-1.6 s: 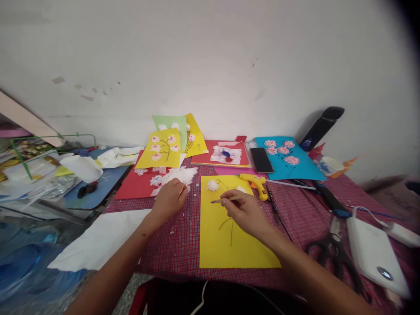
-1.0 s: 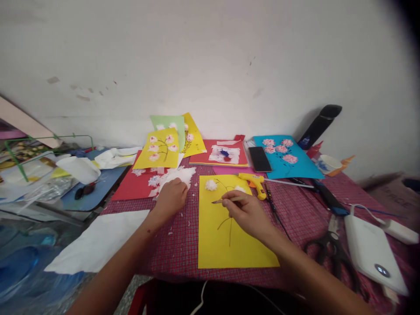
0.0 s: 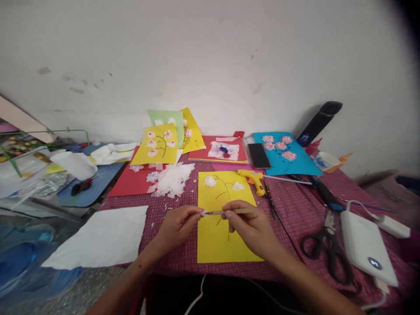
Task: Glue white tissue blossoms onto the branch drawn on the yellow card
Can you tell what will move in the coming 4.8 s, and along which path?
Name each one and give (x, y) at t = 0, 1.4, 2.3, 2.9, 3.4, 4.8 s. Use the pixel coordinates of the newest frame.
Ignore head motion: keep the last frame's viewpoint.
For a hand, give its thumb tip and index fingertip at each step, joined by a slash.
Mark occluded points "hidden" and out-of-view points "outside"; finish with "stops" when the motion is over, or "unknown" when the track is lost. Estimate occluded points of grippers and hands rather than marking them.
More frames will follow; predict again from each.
wooden pencil: (230, 212) (232, 224) (239, 222) (238, 225) (242, 221) (253, 179)
small white tissue piece: (203, 213) (206, 215) (213, 215) (213, 216) (216, 215) hidden
left hand: (197, 215)/(203, 214) (206, 215)/(204, 208) (214, 221)/(210, 205) (216, 214)/(213, 205) (221, 221)/(221, 207) (242, 188)/(251, 182)
right hand: (226, 213)/(223, 213) (228, 227)/(221, 227) (236, 223)/(230, 225) (235, 227)/(231, 233) (243, 220)/(238, 225) (250, 181)/(249, 188)

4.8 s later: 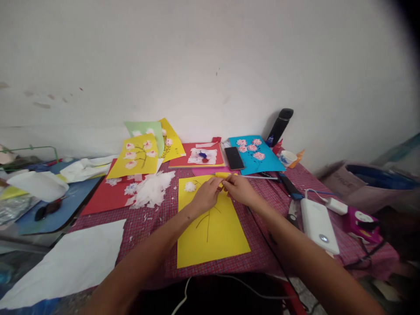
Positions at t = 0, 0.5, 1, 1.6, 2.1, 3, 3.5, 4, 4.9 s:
wooden pencil: (226, 180) (224, 181) (224, 182) (197, 190) (173, 190) (189, 193) (189, 201) (203, 202) (226, 210)
small white tissue piece: hidden hidden hidden hidden hidden (148, 202) (166, 206) (182, 209) hidden
left hand: (218, 190)/(225, 183) (209, 191)/(218, 182) (208, 195)/(214, 195) (169, 222)/(178, 219) (155, 196)/(155, 197) (155, 198)/(155, 203) (166, 200)/(168, 203) (184, 215)/(186, 204) (214, 219)/(217, 220)
right hand: (224, 183)/(224, 189) (221, 182)/(221, 187) (222, 182)/(223, 186) (191, 192)/(189, 194) (170, 195)/(167, 197) (185, 196)/(183, 198) (183, 204)/(180, 205) (198, 205)/(195, 208) (222, 211)/(223, 220)

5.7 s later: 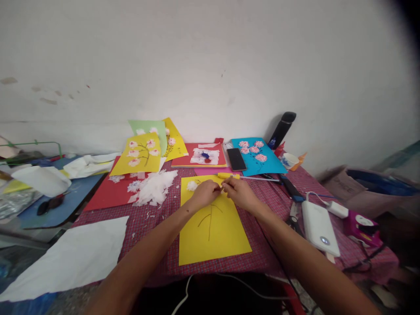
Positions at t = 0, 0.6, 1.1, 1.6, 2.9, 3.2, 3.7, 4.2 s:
wooden pencil: (227, 184) (227, 184) (227, 185) (227, 184) (229, 183) (217, 192) (178, 192) (179, 193)
left hand: (219, 191)/(218, 195) (219, 190)/(218, 195) (213, 190)/(219, 189) (212, 191)/(218, 190) (204, 190)/(210, 188) (155, 191)/(157, 189) (156, 200)/(156, 204) (158, 202)/(160, 202)
right hand: (224, 185)/(222, 188) (224, 186)/(222, 189) (225, 185)/(222, 187) (225, 186)/(222, 188) (230, 184)/(228, 189) (214, 195)/(211, 196) (174, 198)/(169, 199) (174, 197)/(171, 199)

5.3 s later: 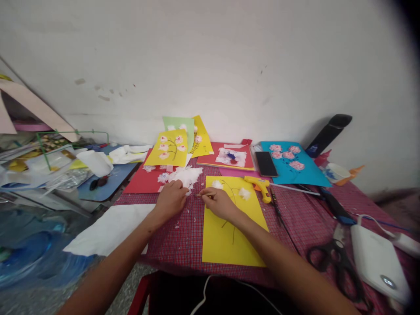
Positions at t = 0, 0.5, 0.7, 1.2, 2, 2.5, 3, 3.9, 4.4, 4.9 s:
wooden pencil: (207, 194) (208, 194) (210, 191) (205, 191) (205, 194) (206, 194) (219, 198) (253, 177) (254, 183) (244, 183)
small white tissue piece: hidden (182, 191) (183, 190) (185, 192) (181, 192) (188, 192) (199, 193) (233, 190) (238, 193) (241, 196)
left hand: (184, 195)/(187, 194) (181, 189)/(180, 192) (181, 188)/(179, 192) (183, 188)/(182, 192) (182, 185)/(180, 189) (187, 185)/(185, 190) (202, 194)/(200, 189) (235, 188)/(231, 183) (238, 196)/(241, 189) (237, 195)/(241, 195)
right hand: (204, 196)/(198, 197) (204, 196)/(198, 197) (205, 193)/(200, 195) (200, 193)/(195, 193) (201, 195)/(196, 196) (201, 197)/(196, 196) (216, 200)/(211, 200) (247, 178)/(245, 183) (250, 182)/(251, 188) (243, 185)/(242, 189)

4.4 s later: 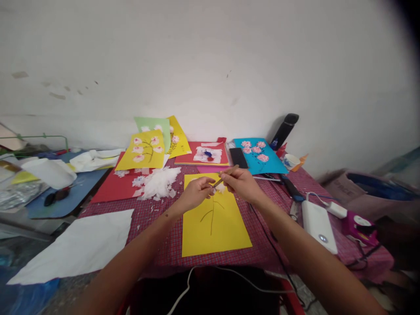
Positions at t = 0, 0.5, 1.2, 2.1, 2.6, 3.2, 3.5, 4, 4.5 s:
wooden pencil: (224, 176) (218, 178) (221, 179) (219, 179) (225, 179) (246, 216) (245, 217) (241, 213) (241, 214)
left hand: (213, 190)/(216, 183) (213, 189)/(217, 189) (215, 188)/(219, 187) (215, 188)/(218, 187) (211, 187)/(218, 183) (221, 199)/(221, 186) (223, 204)/(224, 190) (217, 197)/(216, 184) (219, 196)/(219, 184)
right hand: (221, 175)/(223, 181) (217, 179)/(217, 184) (220, 180)/(220, 184) (219, 181)/(218, 185) (224, 176)/(222, 180) (243, 220)/(238, 213) (242, 221)/(238, 215) (240, 217)/(236, 212) (240, 217)/(236, 211)

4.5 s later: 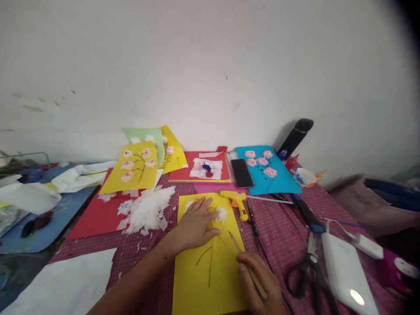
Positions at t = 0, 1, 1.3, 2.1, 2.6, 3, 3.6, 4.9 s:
wooden pencil: (247, 264) (248, 263) (249, 248) (229, 215) (230, 216) (230, 214) (234, 216) (235, 215)
left hand: (218, 232)/(219, 212) (221, 228)/(221, 213) (221, 228)/(220, 214) (210, 215)/(214, 209) (218, 208)/(216, 210) (217, 207)/(215, 211) (215, 210)/(220, 211) (216, 203)/(216, 208)
right hand: (245, 268)/(240, 260) (245, 268)/(240, 260) (245, 254)/(240, 242) (234, 215)/(230, 215) (234, 217)/(229, 217) (236, 215)/(232, 216) (240, 216)/(236, 216) (240, 215)/(236, 215)

